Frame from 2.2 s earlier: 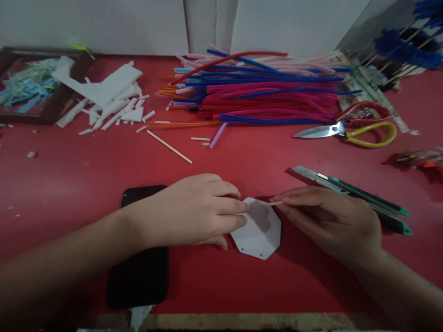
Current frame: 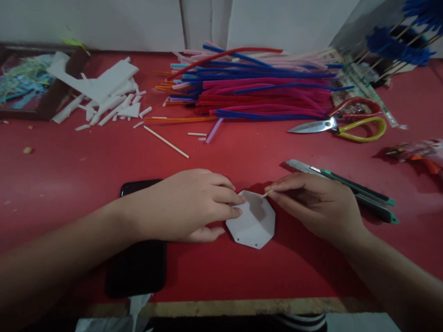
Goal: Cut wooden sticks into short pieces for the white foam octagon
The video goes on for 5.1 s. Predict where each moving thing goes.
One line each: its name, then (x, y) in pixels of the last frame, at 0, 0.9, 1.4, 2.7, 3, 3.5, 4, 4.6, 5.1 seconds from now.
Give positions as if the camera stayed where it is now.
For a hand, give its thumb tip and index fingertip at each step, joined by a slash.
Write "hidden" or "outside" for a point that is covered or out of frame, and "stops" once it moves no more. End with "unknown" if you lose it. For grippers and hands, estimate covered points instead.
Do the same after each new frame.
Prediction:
right hand: (271, 192)/(269, 192) (270, 192)/(268, 193) (268, 195)/(264, 197) stops

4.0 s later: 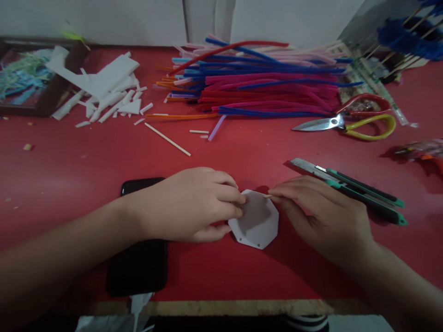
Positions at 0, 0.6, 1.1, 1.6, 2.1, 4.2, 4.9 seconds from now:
right hand: (281, 195)/(266, 198) (279, 194)/(266, 197) (278, 194)/(267, 197) (275, 195)/(268, 196) (276, 193)/(268, 192) (275, 196)/(266, 197) (270, 217)/(275, 198)

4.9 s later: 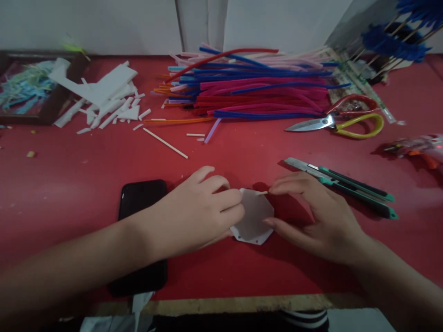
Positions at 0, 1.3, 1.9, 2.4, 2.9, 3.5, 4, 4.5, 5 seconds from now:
white foam octagon: (251, 217) (229, 184) (226, 178) (226, 177) (227, 184) (237, 183) (237, 183) (236, 185) (232, 199)
short wooden stick: (262, 193) (242, 168) (240, 163) (241, 163) (235, 166) (234, 160) (234, 160) (235, 161) hidden
long wooden stick: (165, 143) (165, 143) (165, 143) (165, 143) (165, 143) (168, 145) (234, 186) (239, 185) (238, 204)
left hand: (231, 229)/(231, 216) (244, 248)/(235, 183) (239, 254)/(239, 169) (241, 266)/(244, 172) (229, 212)/(230, 169) (175, 144)/(171, 151) (233, 178)/(228, 183) (228, 193)/(245, 148) (224, 205)/(237, 162)
right hand: (265, 215)/(269, 196) (251, 219)/(246, 204) (245, 223)/(243, 201) (250, 224)/(254, 192) (258, 207)/(248, 199) (275, 184)/(272, 182) (250, 210)/(254, 196) (269, 202)/(258, 202) (257, 213)/(252, 215)

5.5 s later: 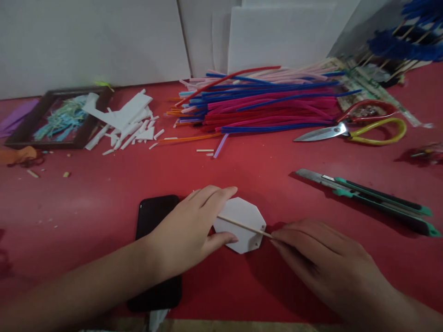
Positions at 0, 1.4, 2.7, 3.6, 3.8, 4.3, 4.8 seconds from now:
white foam octagon: (239, 225) (240, 230) (240, 230) (213, 190) (226, 207) (260, 222) (257, 222)
long wooden stick: (244, 227) (243, 221) (269, 202) (275, 179) (283, 180) stops
left hand: (230, 235)/(235, 193) (219, 221)/(226, 211) (223, 221)/(233, 201) (222, 217)/(209, 173) (230, 235)/(228, 189) (246, 242)/(261, 198) (251, 246)/(260, 204)
right hand: (284, 238)/(272, 238) (291, 239)/(270, 243) (315, 213)/(301, 221) (298, 199)/(293, 196) (287, 211)/(283, 208) (268, 257)/(261, 257) (268, 256)/(259, 264)

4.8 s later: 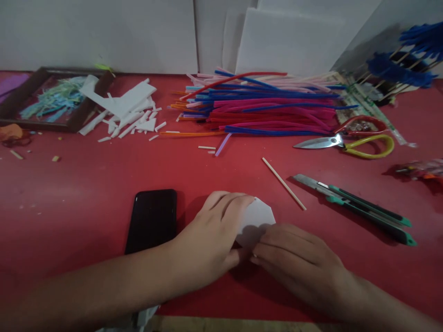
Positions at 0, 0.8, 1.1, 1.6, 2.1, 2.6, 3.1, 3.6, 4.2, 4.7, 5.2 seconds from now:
white foam octagon: (254, 222) (242, 214) (238, 215) (236, 215) (237, 214) (237, 213) (254, 235) stops
short wooden stick: hidden (275, 233) (269, 221) (271, 213) (270, 215) (264, 235) (275, 211) (254, 206) (250, 207) (250, 207) (242, 216)
left hand: (245, 245)/(258, 204) (230, 234)/(246, 201) (233, 251)/(234, 197) (229, 238)/(235, 188) (230, 254)/(232, 191) (234, 251)/(231, 184) (235, 232)/(232, 222) (234, 232)/(241, 227) (233, 230)/(235, 229) (233, 230)/(235, 228) (239, 207)/(252, 180)
right hand: (263, 255)/(255, 263) (277, 230)/(268, 231) (274, 223)/(265, 219) (273, 216)/(273, 210) (277, 216)/(273, 218) (273, 238)/(266, 243) (281, 213)/(278, 211) (260, 205)/(256, 205) (258, 207)/(253, 209) (259, 208)/(252, 210) (271, 212)/(249, 211)

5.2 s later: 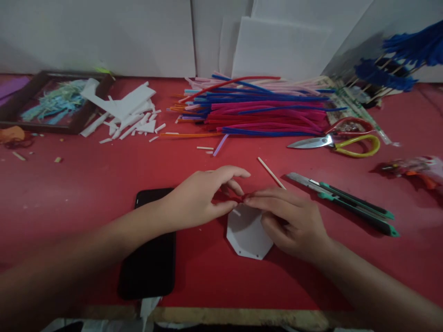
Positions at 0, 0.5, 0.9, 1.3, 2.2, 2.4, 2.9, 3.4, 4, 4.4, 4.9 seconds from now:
white foam octagon: (250, 231) (250, 231) (250, 230) (246, 231) (235, 206) stops
short wooden stick: (236, 212) (236, 212) hidden hidden (264, 201) (263, 195) (261, 199) stops
left hand: (235, 204)/(248, 178) (236, 203)/(254, 181) (248, 242)/(239, 191) (235, 261)/(234, 216) (221, 225)/(225, 170) (227, 234)/(226, 176) (229, 236)/(229, 186) stops
right hand: (265, 208)/(245, 207) (274, 206)/(246, 206) (256, 204)/(247, 207) (259, 203)/(249, 208) (268, 201)/(267, 197) (269, 195)/(265, 194) (271, 199)/(263, 202) (268, 198)/(260, 199) (266, 195)/(260, 196) (266, 195)/(260, 197) (267, 199)/(259, 200)

